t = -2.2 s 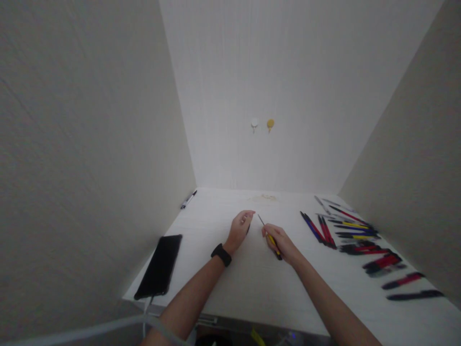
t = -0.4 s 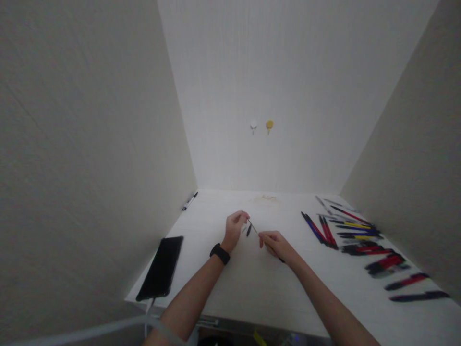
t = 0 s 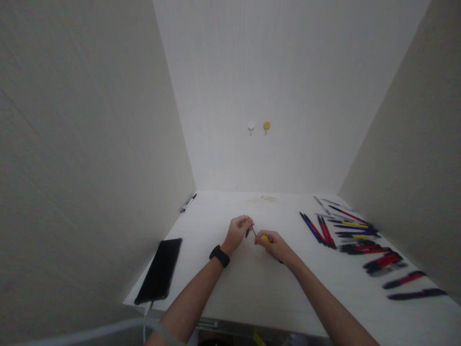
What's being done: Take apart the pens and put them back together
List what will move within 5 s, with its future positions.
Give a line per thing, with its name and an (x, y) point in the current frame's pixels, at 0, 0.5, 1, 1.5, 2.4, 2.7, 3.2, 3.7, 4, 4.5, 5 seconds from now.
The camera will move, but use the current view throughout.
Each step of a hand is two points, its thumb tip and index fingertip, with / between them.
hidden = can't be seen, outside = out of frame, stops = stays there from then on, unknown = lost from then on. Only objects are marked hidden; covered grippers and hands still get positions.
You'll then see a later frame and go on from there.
yellow pen barrel: (267, 240) (269, 235) (265, 239) (265, 239) (269, 224) (261, 230) (253, 227) stops
thin ink refill: (255, 234) (262, 224) (262, 229) stops
black pen clicker: (280, 261) hidden hidden hidden hidden (271, 239) (273, 240) (274, 240) (274, 234) (271, 231) (269, 228)
left hand: (253, 219)/(253, 226) (243, 228)/(243, 228) (242, 230)/(244, 226) (239, 219)/(238, 221) (248, 218)/(250, 216) (259, 229)/(259, 222) (247, 218)/(251, 222) stops
right hand: (256, 238)/(257, 244) (265, 234)/(267, 240) (262, 239)/(265, 238) (261, 236)/(265, 237) (270, 226)/(263, 224) (263, 232)/(258, 233) (272, 228)/(265, 220) (275, 222)/(273, 220) (272, 236)/(269, 234) (274, 234)/(269, 229) (272, 232)/(267, 226)

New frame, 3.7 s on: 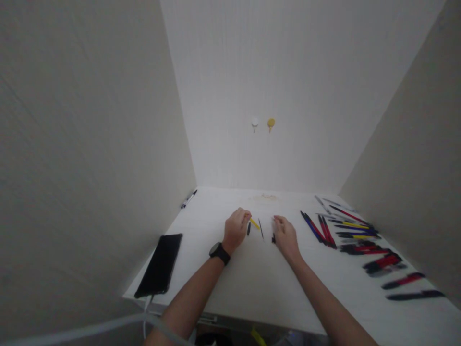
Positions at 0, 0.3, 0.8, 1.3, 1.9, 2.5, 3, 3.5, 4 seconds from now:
yellow pen barrel: (254, 224) (253, 222) (253, 222) (254, 221) (268, 222) (270, 220) (283, 224) (275, 227) (277, 229)
black pen clicker: (274, 238) (275, 232) (272, 230) (269, 226) hidden hidden (270, 227) stops
left hand: (249, 215)/(251, 218) (247, 214)/(250, 217) (247, 214)/(249, 218) (248, 214)/(249, 218) (261, 226)/(257, 225) (255, 223)/(259, 224) (238, 216)/(238, 218) (236, 222)/(237, 222) (236, 219)/(237, 221)
right hand: (276, 221)/(273, 218) (272, 234)/(269, 233) (274, 232)/(270, 227) (273, 231)/(268, 224) (270, 225)/(268, 221) (274, 222)/(272, 218) (281, 225)/(282, 226) (278, 230)/(278, 227) (278, 231)/(277, 227)

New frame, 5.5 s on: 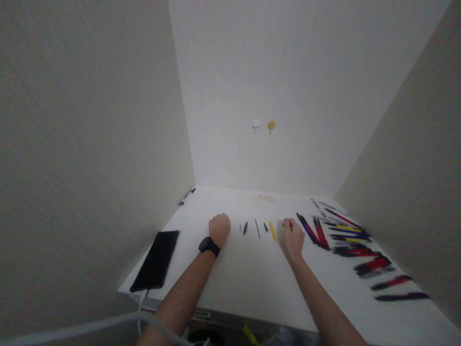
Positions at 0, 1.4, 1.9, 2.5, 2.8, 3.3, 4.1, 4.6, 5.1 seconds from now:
right hand: (287, 220)/(281, 224) (286, 223)/(286, 231) stops

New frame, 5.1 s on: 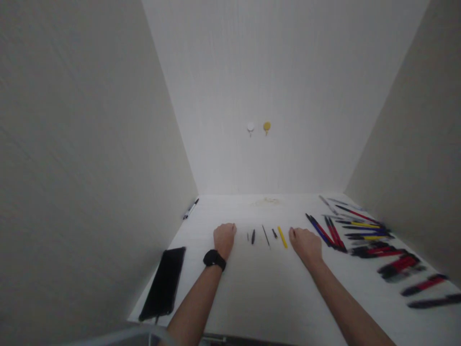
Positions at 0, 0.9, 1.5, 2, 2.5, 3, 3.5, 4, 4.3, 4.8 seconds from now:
small metal pen spring: (248, 237) (248, 237) (248, 237) (248, 237) (248, 237) (248, 237) (248, 237) (248, 237) (251, 228) (252, 226)
left hand: (234, 224)/(231, 231) (239, 226)/(235, 229) (240, 229)/(238, 232) (234, 224)/(232, 229) (236, 231)/(240, 230) (233, 230)/(234, 231) (244, 223)/(246, 226) (247, 225)/(247, 227) (253, 227)/(250, 229) (251, 227)/(254, 226)
right hand: (292, 229)/(297, 237) (279, 227)/(282, 231) (263, 243)/(259, 242) (261, 246)/(260, 249) (269, 236)/(262, 234) (276, 236)/(265, 233) (273, 231)/(265, 229) (271, 231)/(268, 236) (271, 231)/(267, 232) (270, 231)/(267, 232)

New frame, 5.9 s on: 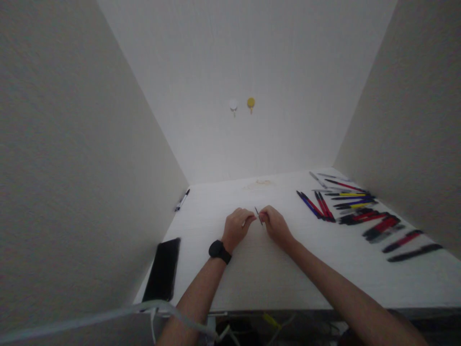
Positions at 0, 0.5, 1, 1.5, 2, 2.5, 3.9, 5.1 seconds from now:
yellow pen barrel: (273, 211) (273, 211) hidden hidden hidden hidden hidden (259, 214)
thin ink refill: (259, 216) (259, 216) (259, 216) (259, 214) (256, 214) (261, 202) (257, 219) (259, 224)
small metal pen spring: (256, 218) (256, 217) (251, 210) hidden hidden hidden hidden hidden
left hand: (255, 218)/(255, 219) (256, 219)/(256, 218) (248, 211)/(250, 210) (243, 209)/(243, 201) (242, 209)/(241, 201) (242, 209)/(241, 201) (242, 209)/(239, 202) (244, 209)/(239, 208)
right hand: (262, 213)/(261, 219) (260, 215)/(261, 221) (267, 208)/(266, 213) (261, 218)/(263, 219) (268, 215)/(266, 218) (270, 209)/(265, 208) (261, 223)/(263, 227) (262, 213)/(258, 214)

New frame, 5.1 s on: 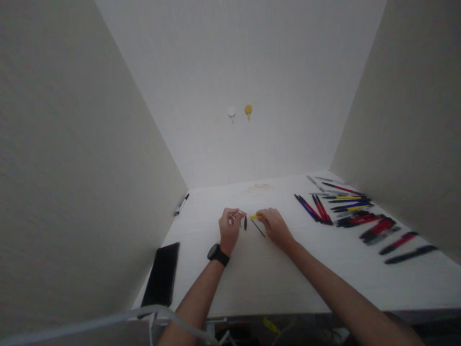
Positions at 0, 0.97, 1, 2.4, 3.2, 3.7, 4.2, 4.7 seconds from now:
yellow pen barrel: (257, 218) (256, 216) (256, 215) (263, 210) (256, 216) (257, 216) (255, 217) (266, 212)
thin ink refill: (258, 228) (258, 228) (258, 228) (245, 210) (247, 214) (250, 207) (247, 211) (264, 198)
left hand: (242, 212)/(237, 212) (247, 215)/(250, 212) (246, 215)/(250, 210) (235, 213)/(241, 210) (247, 215)/(250, 209) (240, 210)/(239, 211) (247, 214)/(250, 211) (240, 220)/(238, 223)
right hand: (260, 217)/(256, 218) (258, 218)/(255, 218) (259, 218)/(255, 218) (265, 211)/(263, 209) (259, 216)/(257, 216) (259, 216)/(257, 219) (256, 219)/(255, 220) (265, 211)/(264, 212)

